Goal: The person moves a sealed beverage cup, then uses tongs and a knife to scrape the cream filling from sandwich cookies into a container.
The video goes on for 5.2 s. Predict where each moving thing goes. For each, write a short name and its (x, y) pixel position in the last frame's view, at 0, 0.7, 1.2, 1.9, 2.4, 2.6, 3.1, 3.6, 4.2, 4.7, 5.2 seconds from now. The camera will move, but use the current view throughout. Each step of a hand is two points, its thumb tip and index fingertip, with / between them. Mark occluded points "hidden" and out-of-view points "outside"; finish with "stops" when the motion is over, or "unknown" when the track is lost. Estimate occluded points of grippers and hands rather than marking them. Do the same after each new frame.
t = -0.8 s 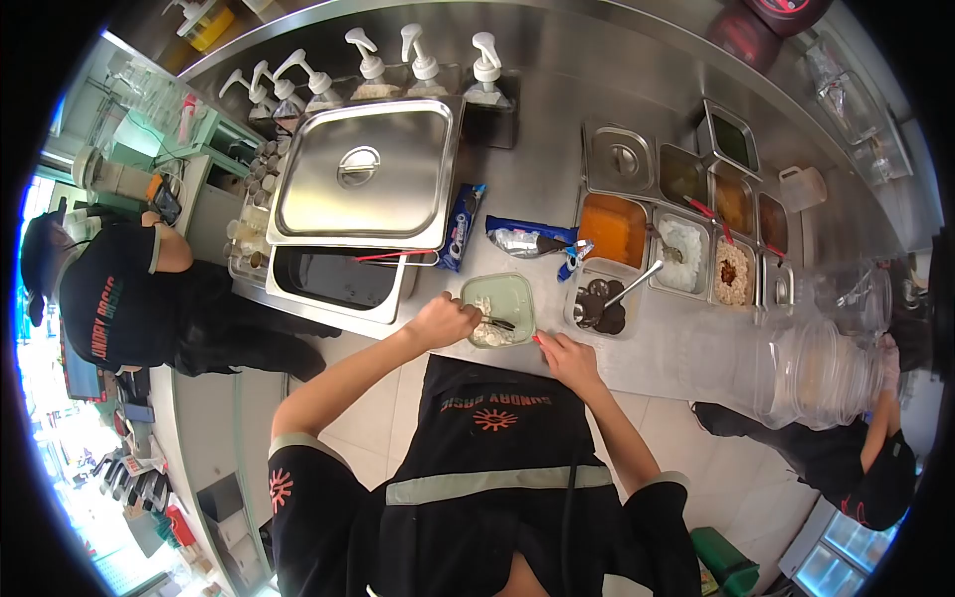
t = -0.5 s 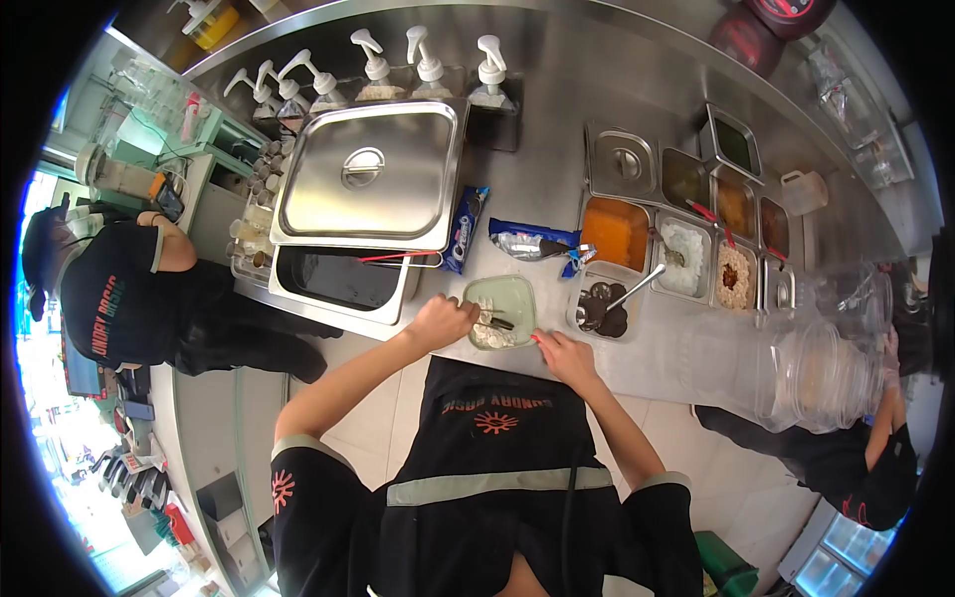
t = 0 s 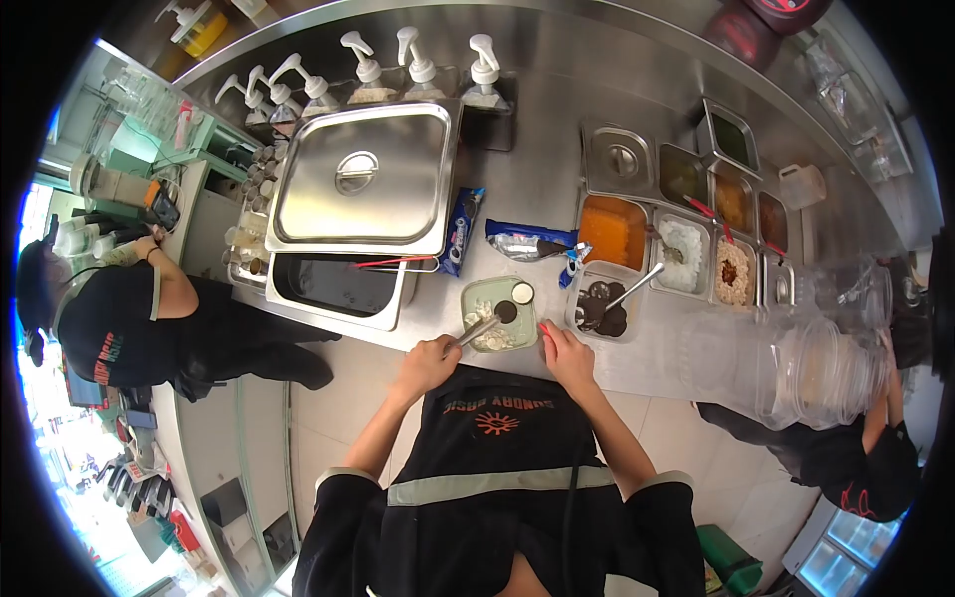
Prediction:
metal tongs: (477, 330) (471, 327) (471, 325) (469, 328) (474, 318) (479, 332) (478, 338) (482, 328) (475, 342) (478, 345) (513, 338)
red-handled knife: (542, 328) (536, 328) (525, 331) (524, 330) (528, 322) (519, 336) (521, 324) (533, 326) (533, 329) (523, 342) (539, 337)
dark chocolate cookie half: (506, 310) (502, 309) (489, 317) (486, 313) (492, 303) (482, 315) (491, 311) (499, 307) (494, 322) (498, 325) (537, 317)
left hand: (457, 348)/(452, 345) (456, 341)/(461, 353) (458, 338)/(465, 345) (455, 341)/(464, 347) (461, 339)/(466, 342) (468, 351)/(468, 348) (472, 360)/(467, 349) (472, 347)/(472, 338) (454, 361)/(459, 357) (459, 364)/(463, 360) (489, 359)/(495, 353)
right hand: (547, 339)/(549, 325) (547, 342)/(548, 336) (536, 341)/(535, 331) (537, 346)/(536, 334) (536, 340)/(537, 329) (530, 345)/(529, 337) (528, 333)/(528, 325) (538, 337)/(539, 328) (543, 348)/(540, 330) (537, 351)/(531, 335) (543, 350)/(542, 334)

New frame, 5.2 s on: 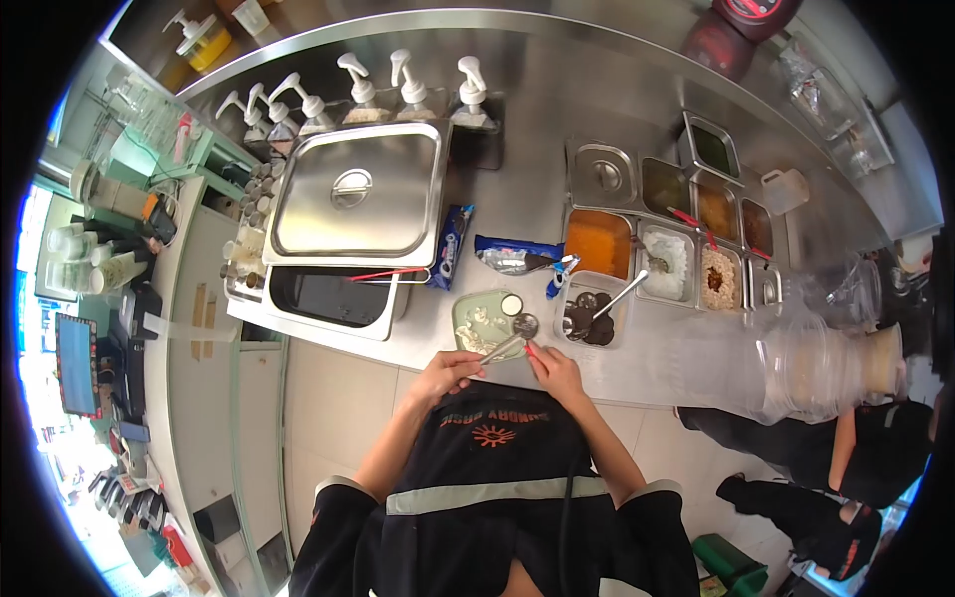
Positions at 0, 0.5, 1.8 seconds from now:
metal tongs: (503, 346) (494, 333) (478, 325)
left hand: (480, 367)/(485, 361) (479, 353)/(482, 355) (464, 340)/(469, 345)

